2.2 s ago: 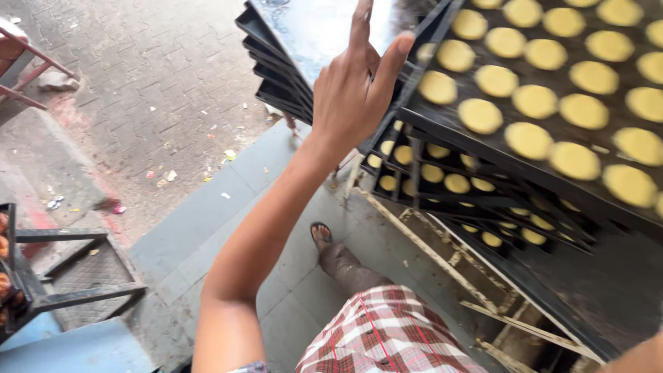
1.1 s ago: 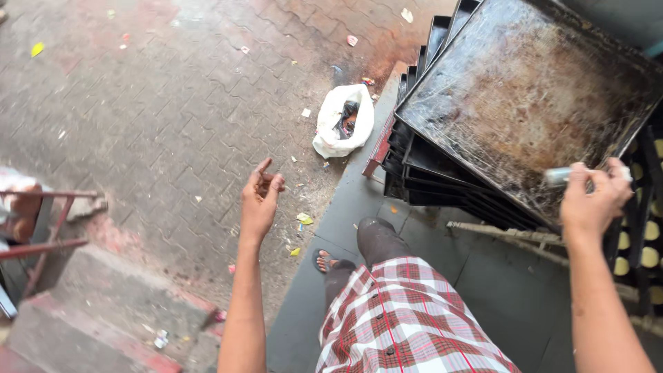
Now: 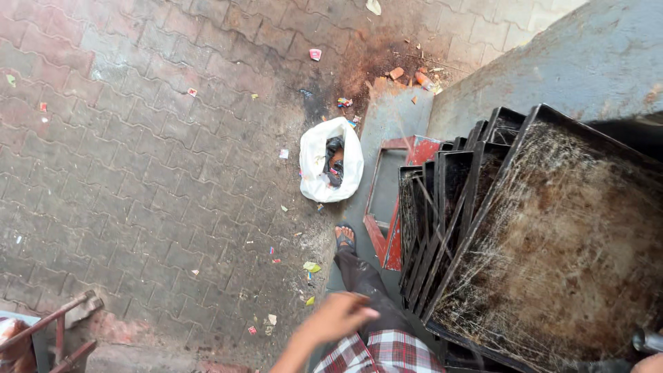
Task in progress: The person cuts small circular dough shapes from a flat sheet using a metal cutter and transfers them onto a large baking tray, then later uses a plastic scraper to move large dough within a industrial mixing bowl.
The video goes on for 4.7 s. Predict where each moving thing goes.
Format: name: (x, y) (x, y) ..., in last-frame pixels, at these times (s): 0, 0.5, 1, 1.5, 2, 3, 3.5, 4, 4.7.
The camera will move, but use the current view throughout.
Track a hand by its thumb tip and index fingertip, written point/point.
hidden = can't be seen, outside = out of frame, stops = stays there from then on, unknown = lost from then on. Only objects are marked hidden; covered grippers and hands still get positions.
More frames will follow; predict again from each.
small metal dough cutter: (643, 338) (632, 340) outside outside outside outside outside outside outside
large dark baking tray: (576, 264) (587, 271) (462, 319) outside outside outside outside outside outside
left hand: (371, 314)/(366, 300) (460, 287)/(439, 250) (357, 313)/(341, 304) outside outside outside outside outside outside

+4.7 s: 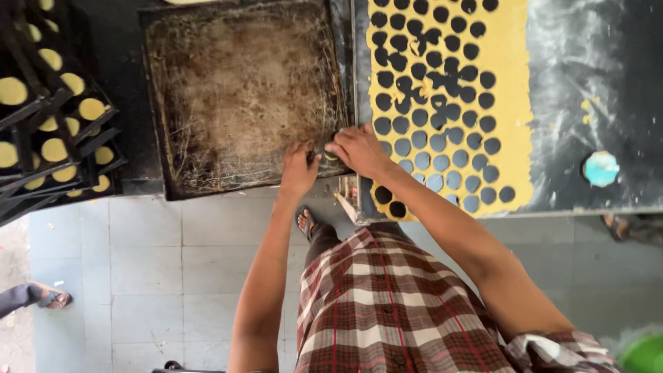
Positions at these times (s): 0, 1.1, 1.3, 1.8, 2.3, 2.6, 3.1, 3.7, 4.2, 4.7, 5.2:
small metal dough cutter: (331, 150) (458, 65) (334, 127) (502, 65) (468, 43) (344, 95) (500, 41) (443, 33) (410, 56) outside (324, 48)
round yellow dough disc: hidden (457, 70) (414, 92) (329, 136) (333, 131) stops
round yellow dough disc: hidden hidden hidden hidden (467, 47) (424, 66) (326, 110) stops
left hand: (320, 156)/(311, 144) (315, 152)/(307, 139) (319, 142)/(311, 128) (327, 142)/(319, 131) (311, 147)/(294, 130) (310, 131)/(296, 123) (324, 113)/(317, 105) (298, 118)/(283, 107) (321, 99)/(310, 84) (312, 99)/(297, 83) (304, 83)/(289, 76)
right hand: (338, 138)/(349, 146) (466, 46)/(462, 57) (336, 119)/(345, 121) (510, 70)/(508, 76) (486, 22)/(489, 35) (352, 75)/(355, 84) (503, 46)/(503, 49) (443, 13)/(444, 29) (423, 44)/(427, 59) (512, 3)/outside (329, 35)/(337, 43)

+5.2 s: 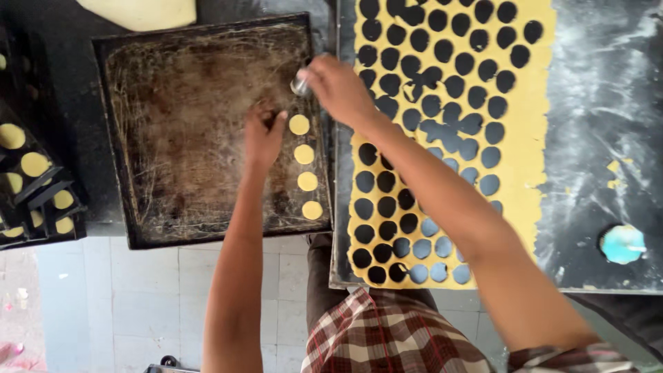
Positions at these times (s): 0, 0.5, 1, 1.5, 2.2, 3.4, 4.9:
small metal dough cutter: (301, 84) (534, 42) (514, 5) (304, 42) (520, 279) (302, 202) (525, 261)
round yellow dough disc: hidden hidden (507, 12) (297, 69) stops
round yellow dough disc: hidden hidden hidden hidden hidden (307, 189) (286, 51)
left hand: (284, 114)/(270, 104) (298, 100)/(286, 86) (285, 134)/(267, 109) (290, 103)/(279, 95) (337, 208)/(328, 187) (275, 200)/(266, 189) (252, 58)/(239, 28)
right hand: (306, 71)/(318, 77) (543, 44)/(546, 49) outside (300, 32)/(320, 45) (525, 296)/(528, 293) (310, 176)/(315, 192) (518, 276)/(524, 272)

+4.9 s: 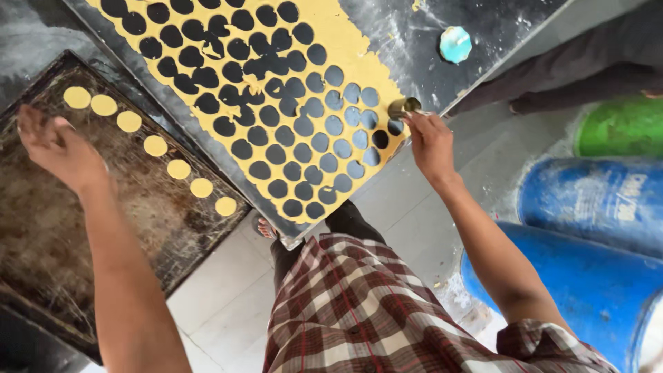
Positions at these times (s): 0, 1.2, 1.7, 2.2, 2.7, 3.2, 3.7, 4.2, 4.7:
small metal dough cutter: (403, 108) (297, 138) (355, 56) (184, 194) (379, 93) (372, 59) (159, 183) (343, 54) (323, 46)
left hand: (64, 126)/(21, 108) (222, 213)/(206, 204) (200, 228)/(183, 221) (194, 214)/(177, 211) (190, 204)/(176, 203) (171, 220)/(148, 221) (169, 195)/(155, 190) (163, 183)/(140, 178) (161, 207)/(131, 204)
right hand: (408, 123)/(408, 116) (305, 131)/(309, 130) (356, 57)/(353, 55) (167, 191)/(193, 183) (385, 103)/(387, 96) (377, 57)/(376, 57) (146, 180)/(166, 172) (355, 59)/(350, 54) (314, 18)/(326, 37)

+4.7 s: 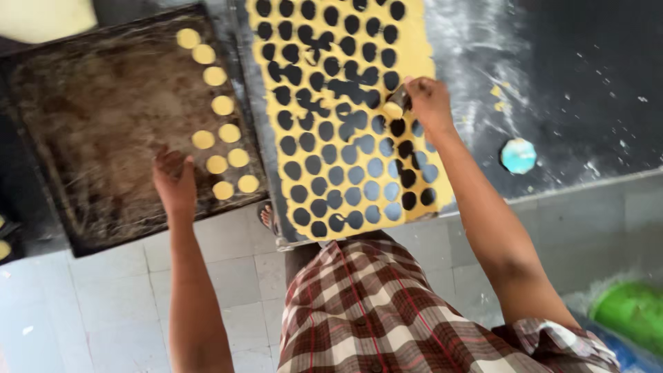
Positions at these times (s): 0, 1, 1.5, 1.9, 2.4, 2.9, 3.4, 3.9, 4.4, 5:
small metal dough cutter: (398, 102) (428, 72) (374, 86) (184, 86) (430, 67) (405, 59) (175, 68) (382, 67) (425, 35) (200, 31)
round yellow dough disc: (393, 109) (193, 112) (203, 113) stops
round yellow dough disc: hidden hidden (371, 94) (185, 95) (194, 93) (199, 90) stops
round yellow dough disc: hidden hidden hidden hidden hidden (400, 69) hidden hidden hidden (189, 65)
left hand: (190, 159)/(169, 144) (192, 116)/(165, 104) (179, 137)/(160, 125) (195, 116)/(184, 103) (190, 92)/(177, 81) (161, 136)/(132, 123) (182, 104)/(170, 99) (214, 49)/(189, 39) (191, 43)/(169, 32) (170, 94)/(154, 85)
right hand: (403, 75)/(405, 96) (434, 90)/(430, 81) (374, 60)/(379, 76) (178, 66)/(193, 73) (437, 79)/(438, 78) (410, 30)/(408, 47) (172, 56)/(187, 61) (395, 68)/(396, 81) (431, 44)/(428, 38) (214, 23)/(218, 23)

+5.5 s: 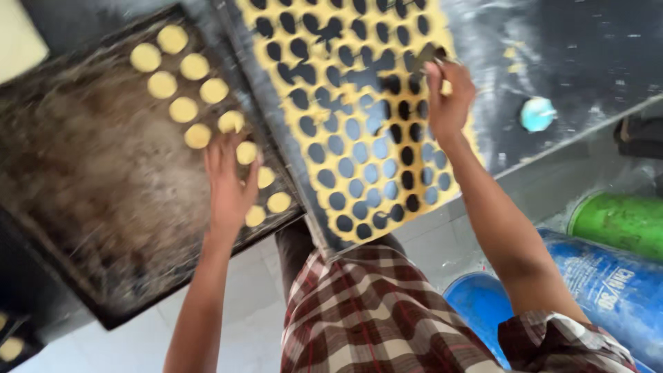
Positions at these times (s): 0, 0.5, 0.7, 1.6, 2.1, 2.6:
small metal dough cutter: (427, 58) (536, 62) (536, 62) (536, 62) hidden hidden
left hand: (257, 159)/(235, 131) (395, 180)/(384, 160) (324, 206)/(352, 209) outside outside outside
right hand: (431, 67)/(434, 68) (414, 164)/(415, 124) (371, 249)/(334, 223) outside outside outside

